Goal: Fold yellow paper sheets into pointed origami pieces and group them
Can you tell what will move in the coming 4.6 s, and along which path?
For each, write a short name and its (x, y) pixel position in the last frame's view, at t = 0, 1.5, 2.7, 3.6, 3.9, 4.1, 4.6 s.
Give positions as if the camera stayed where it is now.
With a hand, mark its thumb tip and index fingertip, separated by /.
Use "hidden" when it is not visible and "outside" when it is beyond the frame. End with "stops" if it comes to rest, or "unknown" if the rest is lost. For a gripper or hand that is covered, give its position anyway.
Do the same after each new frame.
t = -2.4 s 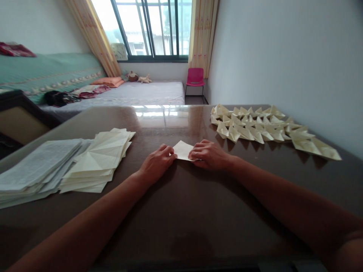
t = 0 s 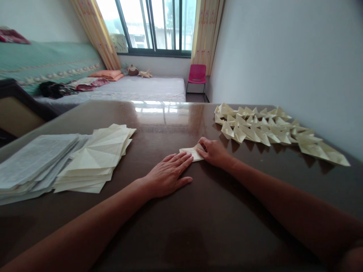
folded pale yellow paper: (192, 154) (193, 154) (190, 157) (194, 169) (185, 161) (186, 159) (188, 157)
left hand: (191, 181)/(194, 158) (180, 164)/(179, 167) (178, 168)/(186, 166) (184, 167)/(187, 163) (181, 160)/(179, 156) (180, 158)/(178, 153) (175, 169)/(186, 167)
right hand: (198, 150)/(199, 148) (206, 157)/(204, 156) (203, 159)/(196, 158) (194, 157)/(188, 144) (190, 175)/(182, 160) (192, 168)/(181, 159) (200, 170)/(196, 171)

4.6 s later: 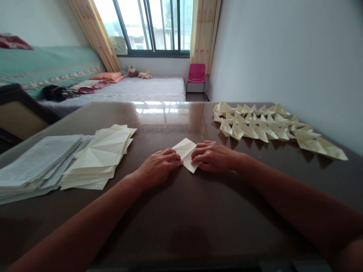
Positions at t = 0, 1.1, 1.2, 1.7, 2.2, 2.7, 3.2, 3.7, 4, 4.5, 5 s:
left hand: (174, 166)/(186, 164) (176, 164)/(183, 161) (177, 166)/(186, 161) (179, 168)/(188, 163) (179, 168)/(188, 162) (176, 162)/(182, 153) (174, 160)/(180, 153) (178, 169)/(182, 165) (178, 170)/(180, 164) (179, 167)/(179, 164) (181, 168)/(181, 159)
right hand: (199, 167)/(195, 167) (193, 156)/(200, 158) (193, 156)/(200, 158) (193, 156)/(195, 154) (206, 169)/(206, 173) (200, 159)/(198, 159) (198, 151)/(194, 151) (198, 154)/(190, 156) (198, 153)/(190, 155) (197, 154)/(190, 156) (194, 162)/(188, 157)

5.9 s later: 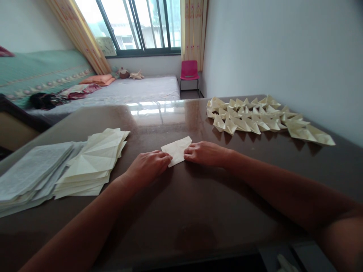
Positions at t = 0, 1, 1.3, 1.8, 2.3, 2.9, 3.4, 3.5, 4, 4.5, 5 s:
left hand: (168, 163)/(172, 162) (174, 168)/(180, 166) (180, 167)/(178, 170) (179, 160)/(177, 155) (178, 160)/(179, 152) (182, 166)/(188, 161) (177, 170)/(190, 162) (177, 170)/(192, 162) (179, 171)/(190, 166) (174, 175)/(183, 166) (175, 167)/(184, 167)
right hand: (191, 159)/(190, 160) (193, 158)/(191, 161) (194, 168)/(192, 163) (186, 160)/(191, 160) (187, 160)/(190, 161) (188, 161)/(191, 160) (192, 154)/(188, 155) (191, 154)/(186, 154) (189, 154)/(183, 153) (187, 155)/(183, 149) (185, 150)/(186, 142)

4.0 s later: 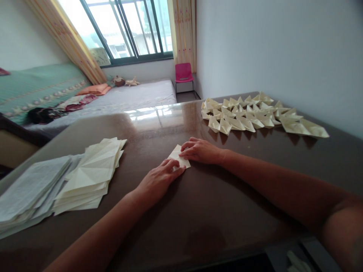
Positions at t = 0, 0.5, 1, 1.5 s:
left hand: (177, 176)/(188, 170) (172, 181)/(181, 171) (172, 172)/(182, 172) (171, 171)/(177, 167)
right hand: (186, 159)/(180, 157) (184, 159)/(180, 154) (182, 154)/(183, 146) (183, 155)/(178, 142)

